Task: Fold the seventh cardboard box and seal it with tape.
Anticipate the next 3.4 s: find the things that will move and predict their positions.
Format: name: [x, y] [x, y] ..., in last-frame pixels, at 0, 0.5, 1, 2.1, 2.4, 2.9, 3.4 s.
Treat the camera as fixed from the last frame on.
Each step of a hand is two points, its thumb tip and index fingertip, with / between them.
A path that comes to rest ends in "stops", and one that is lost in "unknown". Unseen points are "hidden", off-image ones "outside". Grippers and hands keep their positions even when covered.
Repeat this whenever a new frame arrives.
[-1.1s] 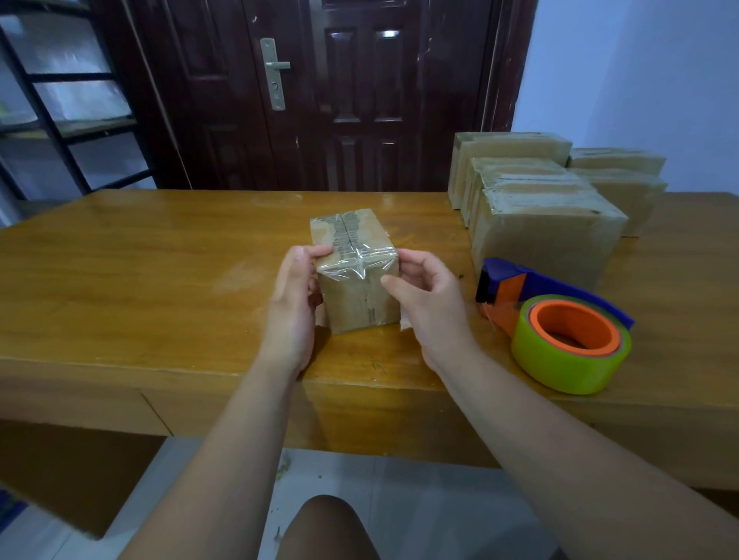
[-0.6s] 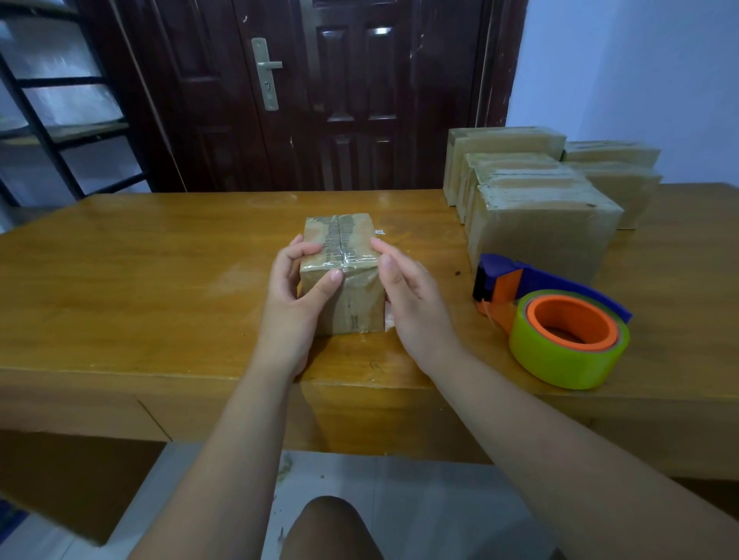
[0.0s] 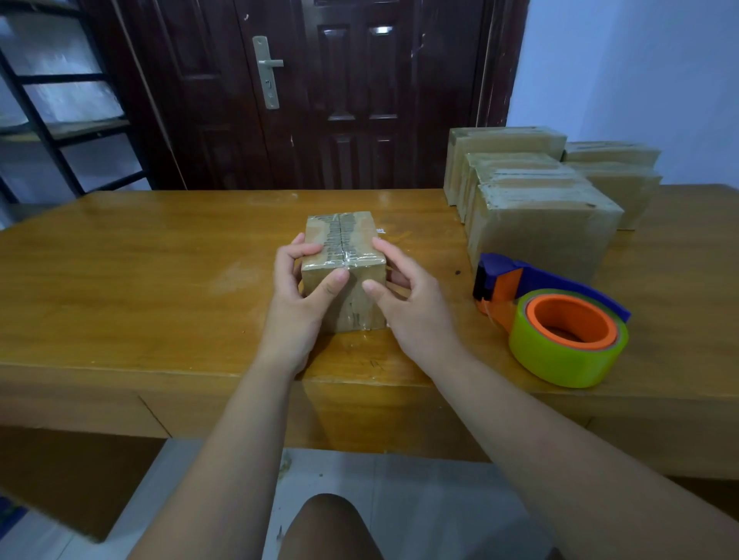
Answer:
small taped cardboard box: [344, 270] [345, 271] [351, 270] [335, 266] [474, 138] outside [713, 151]
left hand: [346, 270]/[324, 244] [322, 255]/[327, 251] [330, 261]/[336, 248] [257, 234]/[274, 230] [388, 156]/[398, 131] [686, 104]/[664, 71] [656, 151]/[654, 137]
right hand: [364, 280]/[370, 232] [384, 257]/[372, 237] [385, 256]/[378, 232] [384, 235]/[392, 224] [540, 150]/[568, 108] outside outside

